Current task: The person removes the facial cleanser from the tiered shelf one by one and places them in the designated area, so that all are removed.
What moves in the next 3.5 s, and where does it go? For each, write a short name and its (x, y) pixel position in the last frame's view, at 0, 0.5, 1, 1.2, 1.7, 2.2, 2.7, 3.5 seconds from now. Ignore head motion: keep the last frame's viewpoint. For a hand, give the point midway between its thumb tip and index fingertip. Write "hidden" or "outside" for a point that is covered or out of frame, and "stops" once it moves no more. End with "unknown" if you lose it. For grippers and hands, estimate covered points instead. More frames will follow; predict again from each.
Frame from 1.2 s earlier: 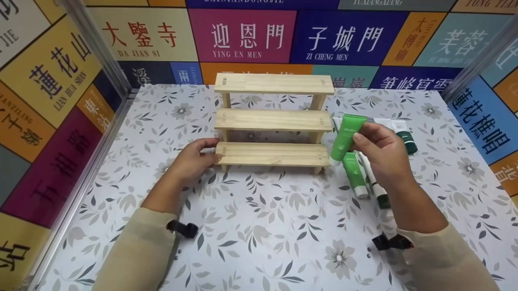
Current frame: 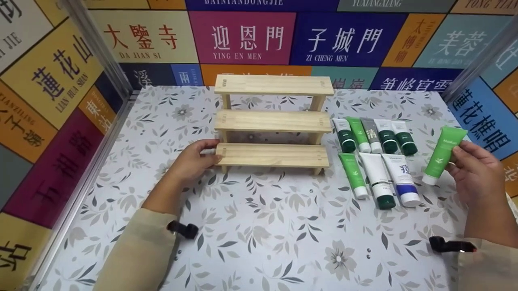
bright green cleanser tube with white cap: (443, 154) (433, 168) (425, 175) (424, 178) (423, 179) (425, 181) (425, 181) hidden
right hand: (457, 141) (442, 154) (430, 159) (427, 161) (428, 162) (429, 162) (432, 156) unknown

